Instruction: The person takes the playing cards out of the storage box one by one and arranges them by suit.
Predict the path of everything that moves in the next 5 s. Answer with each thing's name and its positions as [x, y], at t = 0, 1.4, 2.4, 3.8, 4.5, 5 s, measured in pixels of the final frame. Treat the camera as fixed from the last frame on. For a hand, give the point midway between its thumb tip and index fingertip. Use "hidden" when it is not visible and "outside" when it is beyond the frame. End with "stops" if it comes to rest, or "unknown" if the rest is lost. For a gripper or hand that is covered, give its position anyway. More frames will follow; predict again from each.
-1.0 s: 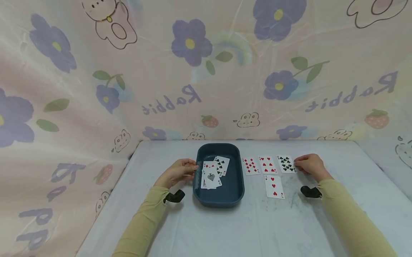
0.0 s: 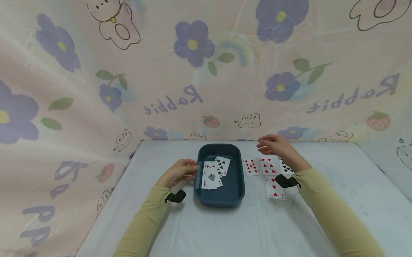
ace of spades card: [212, 177] [212, 177] [211, 178] [208, 178] [212, 171] [220, 161]
right hand: [262, 141] [223, 156] [221, 162] [215, 172] [219, 165] [229, 154]

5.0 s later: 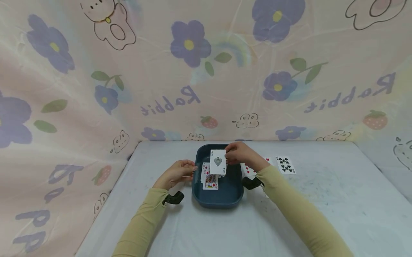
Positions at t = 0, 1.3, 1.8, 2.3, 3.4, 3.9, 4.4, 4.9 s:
ace of spades card: [218, 161] [302, 162] [305, 163] stops
right hand: [227, 154] [312, 156] [315, 159] unknown

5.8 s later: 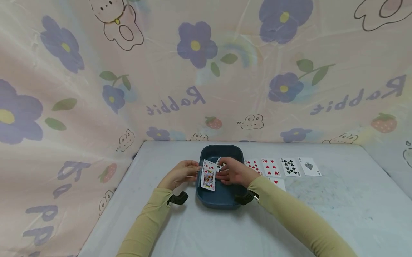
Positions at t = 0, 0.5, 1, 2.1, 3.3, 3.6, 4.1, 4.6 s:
queen of diamonds card: [209, 179] [217, 183] [208, 187] [215, 193] [219, 189] [218, 174] [226, 160] [257, 160]
ten of diamonds card: [209, 168] [215, 172] [208, 174] [207, 191] [211, 181] stops
right hand: [221, 168] [224, 166] [219, 169] [216, 180] [220, 179] [221, 166] [233, 152] [267, 161]

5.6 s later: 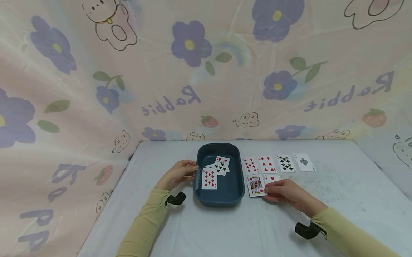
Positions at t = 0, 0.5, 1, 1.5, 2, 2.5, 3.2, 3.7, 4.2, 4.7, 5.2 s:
ten of diamonds card: [209, 178] [209, 178] [209, 178] [209, 178] [207, 179] [206, 178] [205, 178] [208, 166] [214, 157] [229, 157] [257, 191]
right hand: [268, 191] [271, 190] [253, 166] [221, 162] [217, 167] [217, 168] [209, 173] [214, 166] [220, 153] [239, 152] [266, 184]

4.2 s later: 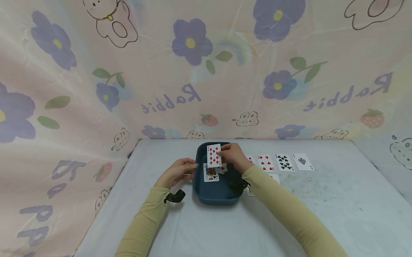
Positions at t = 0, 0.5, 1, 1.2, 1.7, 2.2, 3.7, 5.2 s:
ten of diamonds card: [214, 156] [228, 155] [256, 189] [260, 201] [261, 211] stops
right hand: [220, 152] [238, 151] [265, 182] [268, 195] [268, 204] [268, 204] [217, 158] [216, 162]

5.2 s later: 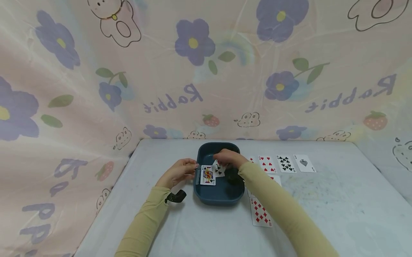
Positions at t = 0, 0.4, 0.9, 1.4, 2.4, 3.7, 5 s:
jack of spades card: [208, 175] [209, 182] [212, 190] [216, 192] [226, 155] [317, 186] [314, 185]
nine of clubs card: [218, 171] [218, 180] [220, 186] [207, 190] [214, 191] stops
right hand: [218, 162] [213, 170] [213, 178] [213, 179] [234, 155] [330, 190] unknown

